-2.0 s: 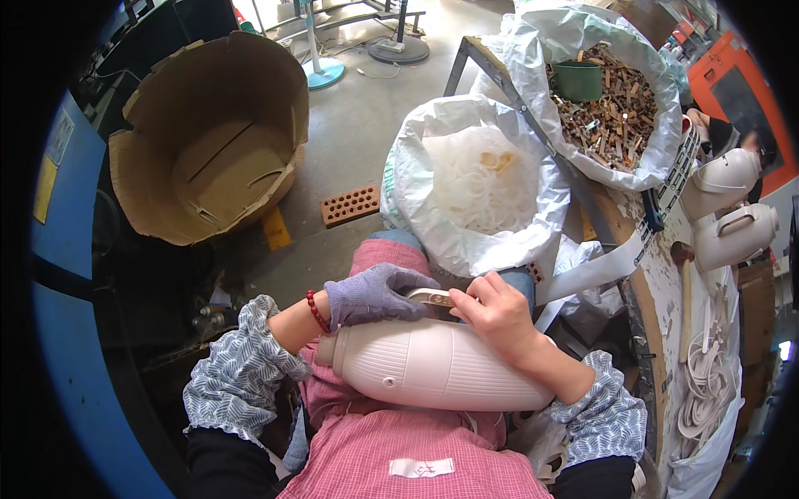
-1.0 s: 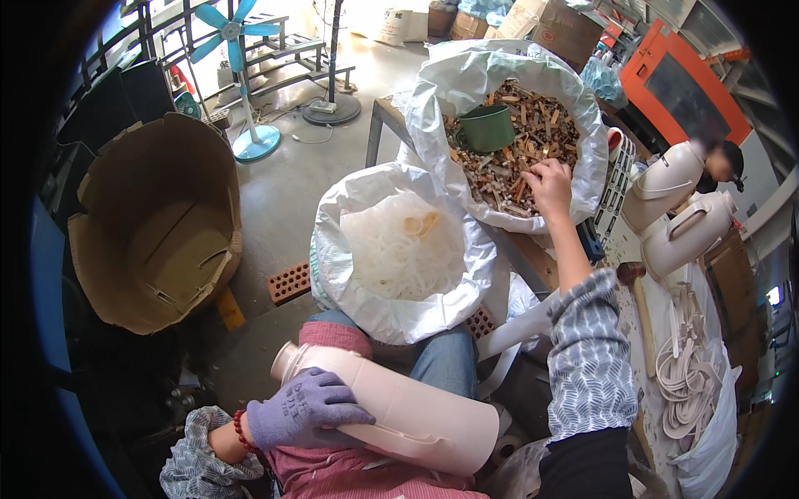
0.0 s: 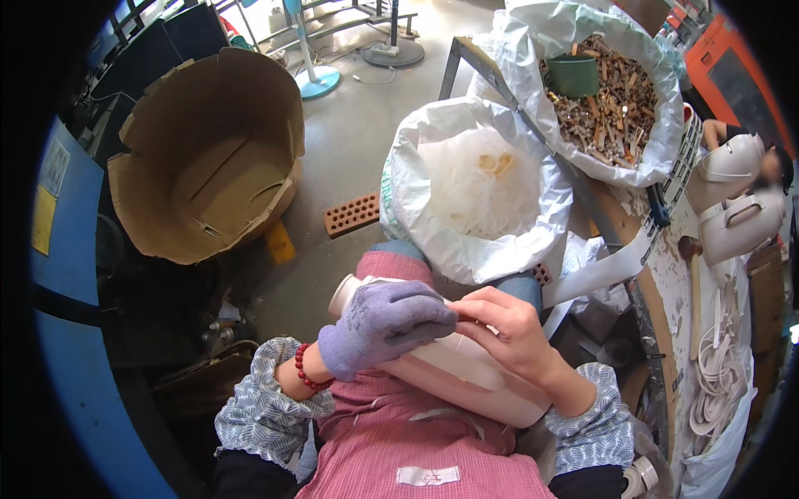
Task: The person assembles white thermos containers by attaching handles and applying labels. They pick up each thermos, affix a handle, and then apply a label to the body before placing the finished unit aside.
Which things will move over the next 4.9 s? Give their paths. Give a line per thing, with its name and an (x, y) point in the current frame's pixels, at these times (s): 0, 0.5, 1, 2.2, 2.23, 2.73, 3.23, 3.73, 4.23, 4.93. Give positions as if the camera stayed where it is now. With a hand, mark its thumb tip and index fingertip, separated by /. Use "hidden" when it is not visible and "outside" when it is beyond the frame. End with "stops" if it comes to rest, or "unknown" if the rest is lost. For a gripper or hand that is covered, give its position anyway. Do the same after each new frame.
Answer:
white thermos body: (449, 362) (439, 346) (438, 352) (589, 299) (591, 299) (561, 303) (473, 265) (455, 271) (433, 349) (530, 347)
copper trim strip: hidden hidden hidden (626, 251) (629, 250) (582, 232) (455, 186) (404, 191) hidden hidden
copper trim strip: (459, 317) (426, 379) (433, 391) hidden hidden hidden hidden hidden hidden hidden
wooden-handled mallet: (694, 281) (694, 281) (694, 281) (680, 277) (685, 283) (706, 321) stops
round white base cap: hidden hidden hidden hidden hidden hidden (611, 427) (601, 272) hidden hidden
left hand: (444, 337)/(447, 318) (404, 402)/(407, 365) (404, 408)/(421, 375) (555, 202)/(570, 190) (554, 203)/(570, 191) (474, 245)/(490, 214) (336, 224)/(351, 220) (322, 273)/(323, 257) (388, 455)/(416, 457) (465, 389)/(489, 378)
right hand: (458, 325)/(453, 301) (441, 395)/(436, 380) (439, 408)/(435, 382) (680, 293)/(686, 293) (687, 295)/(696, 295) (551, 454)/(553, 440) (603, 439)/(631, 428) (570, 323)/(598, 282) (473, 293)/(457, 303) (709, 354)/(710, 357)

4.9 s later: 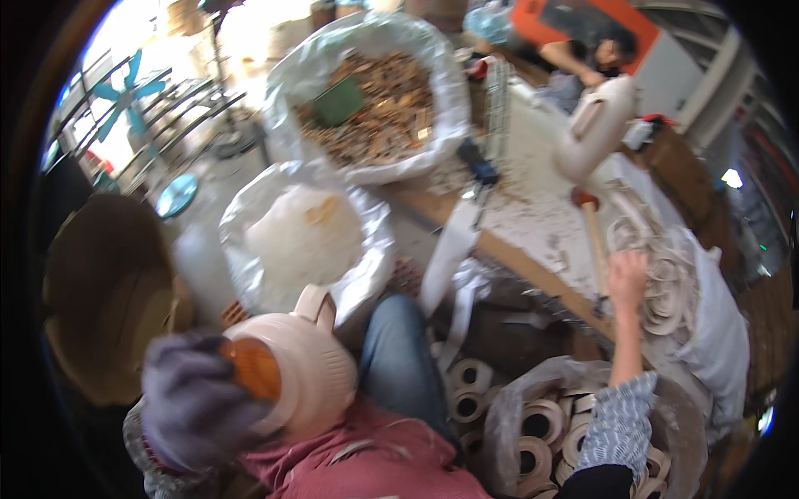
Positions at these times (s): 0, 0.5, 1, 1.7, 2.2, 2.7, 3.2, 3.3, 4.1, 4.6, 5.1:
white thermos body: (293, 374) (339, 424) (315, 419) (288, 405) (567, 150) (572, 132) (575, 119) stops
white thermos body: hidden hidden hidden hidden hidden outside outside outside (174, 384) (161, 394) (91, 307)
white U-shaped carry handle: hidden (448, 291) (281, 312) (184, 337) (529, 121) hidden hidden hidden hidden hidden hidden
left hand: (262, 424)/(254, 409) (334, 386)/(340, 336) (275, 410)/(273, 409) (231, 389)/(234, 378) (214, 375)/(205, 345) outside outside outside (119, 388)/(98, 355) (113, 403)/(102, 405) (99, 322)/(67, 309)
right hand: (613, 259)/(616, 261) (431, 326)/(427, 271) (347, 388)/(343, 384) (314, 338)/(300, 309) (625, 164)/(640, 152) unknown

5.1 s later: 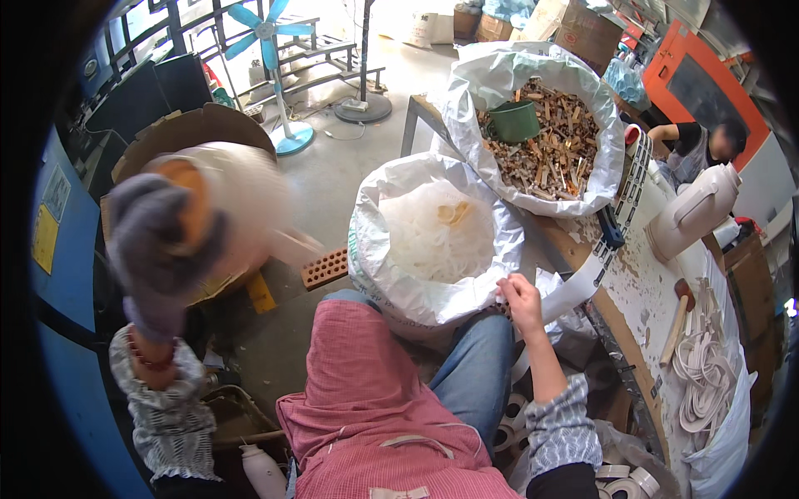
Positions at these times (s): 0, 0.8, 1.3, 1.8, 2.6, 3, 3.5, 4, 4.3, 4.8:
white thermos body: (218, 212) (424, 289) (426, 300) (391, 333) (389, 330) (393, 330) (393, 333) (375, 365) (354, 402) (409, 411)
translucent sealing ring: (502, 293) (488, 303) hidden hidden hidden hidden hidden hidden hidden hidden
narrow black and red label: hidden hidden hidden (601, 269) (599, 277) (410, 336) (395, 325) hidden hidden hidden
left hand: (227, 234)/(195, 203) (492, 330)/(516, 256) (482, 351)/(529, 306) (346, 211)/(338, 217) (369, 262)/(364, 224) (372, 297)/(376, 259) (381, 329)/(374, 257) (330, 291)/(329, 249) (313, 363)/(298, 351) (391, 366)/(389, 355)
right hand: (501, 280)/(500, 289) (497, 319)/(490, 312) (484, 345)/(479, 339) (595, 273)/(601, 263) (602, 271)/(606, 270) (429, 331)/(432, 328) (407, 323)/(414, 321) (374, 340)/(368, 325) (529, 176)/(535, 178) (514, 198)/(515, 193)

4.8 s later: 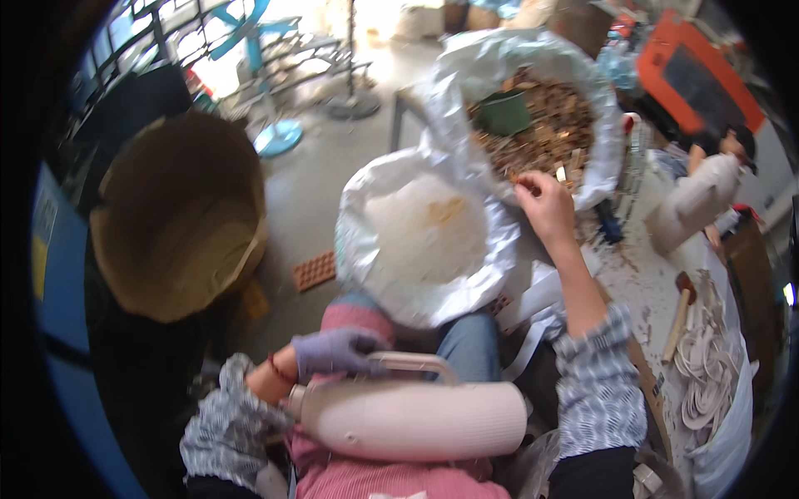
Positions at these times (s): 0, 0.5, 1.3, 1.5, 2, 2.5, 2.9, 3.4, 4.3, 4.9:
white thermos body: (409, 418) (404, 422) (419, 386) (415, 408) (400, 417) (384, 397) (386, 398) (390, 397) (512, 437) (467, 366)
copper trim strip: (523, 182) (393, 366) hidden hidden hidden hidden hidden hidden hidden (443, 293)
copper trim strip: hidden hidden hidden hidden (389, 372) (390, 432) (381, 439) (371, 446) (533, 424) (494, 381)
left hand: (391, 372)/(390, 359) (383, 374)/(392, 363) (382, 417)/(391, 392) (381, 366)/(386, 344) (369, 367)/(379, 351) (360, 468)/(356, 425) (355, 463)/(359, 443) (349, 452)/(362, 437) (470, 354)/(476, 344) (347, 307)/(369, 313)
right hand: (523, 195)/(524, 189) (416, 371)/(410, 362) (546, 169)/(551, 167) (481, 243)/(479, 235) (407, 375)/(394, 360) (395, 436)/(389, 425) (388, 452)/(385, 437) (377, 456)/(388, 446) (559, 455)/(569, 443) (584, 411)/(605, 386)

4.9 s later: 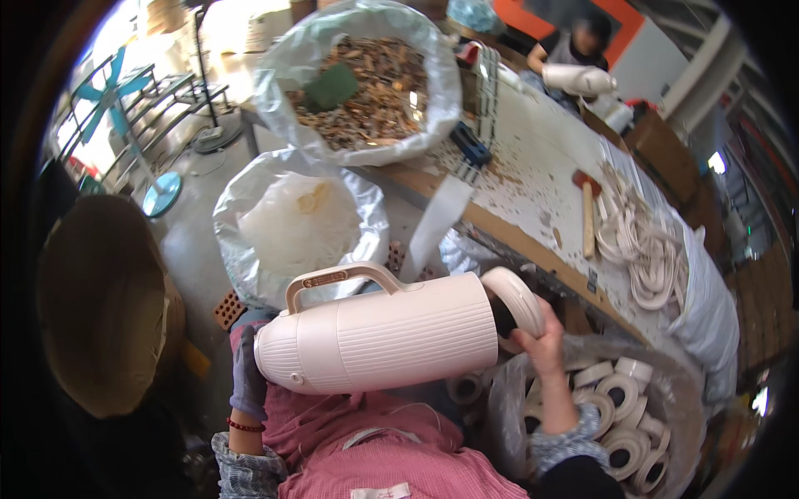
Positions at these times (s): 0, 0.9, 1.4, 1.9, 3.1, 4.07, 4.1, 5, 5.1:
white thermos body: (377, 337) (293, 309) (304, 319) (284, 319) (331, 377) (372, 406) (372, 406) (362, 412) (360, 410)
copper trim strip: (325, 278) (269, 276) (229, 274) (214, 264) hidden hidden hidden hidden hidden
copper trim strip: (394, 339) (245, 262) hidden hidden hidden hidden hidden hidden hidden
round white base cap: (512, 306) (416, 271) (411, 281) (392, 278) hidden hidden hidden hidden hidden
white U-shaped carry handle: hidden hidden hidden hidden hidden (446, 255) (443, 261) (342, 282) (336, 284)
left hand: (247, 328)/(269, 324) (159, 340)/(167, 321) (203, 349)/(213, 341) (174, 342)/(191, 339) (224, 401)/(219, 384) (358, 351)/(365, 339) (357, 351)/(362, 341) (319, 368)/(324, 364) (314, 371)/(319, 364)
right hand: (507, 334)/(519, 302) (421, 273)/(416, 255) (408, 331)/(413, 294) (390, 322)/(391, 291) (476, 272)/(472, 261) (446, 345)/(428, 318) (444, 346)/(427, 323) (394, 357)/(379, 345) (389, 358)/(376, 347)

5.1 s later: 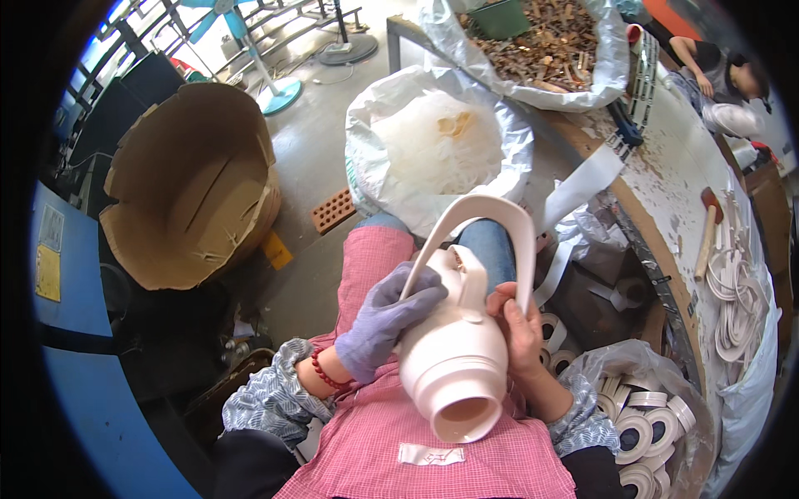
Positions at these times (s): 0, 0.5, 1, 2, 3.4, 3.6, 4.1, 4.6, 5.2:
white thermos body: (453, 347) (446, 343) (657, 161) (711, 118) stops
white thermos body: hidden hidden hidden hidden (317, 441) (329, 459) (213, 294) (410, 259) (399, 253)
white U-shaped carry handle: (484, 208) (484, 190) (560, 231) hidden hidden hidden hidden hidden hidden
narrow black and red label: hidden hidden hidden hidden (634, 177) (626, 177) (474, 197) (412, 258) (402, 247)
long label backing strip: (615, 150) (615, 150) (614, 154) (610, 161) (618, 183) stops
left hand: (436, 291)/(440, 286) (426, 280)/(431, 276) (377, 253)/(394, 237) (588, 196)/(601, 183) (307, 412)/(300, 407) (312, 438)/(310, 438) (189, 321)/(183, 321) (377, 153)/(360, 156) (368, 219)/(364, 179)
right hand: (508, 302)/(497, 287) (519, 296)/(496, 277) (706, 184)/(716, 166) (626, 142)/(631, 125) (639, 163)/(642, 157) (632, 177)/(635, 172) (491, 205)/(494, 196) (430, 250)/(433, 250) (415, 239)/(420, 238)

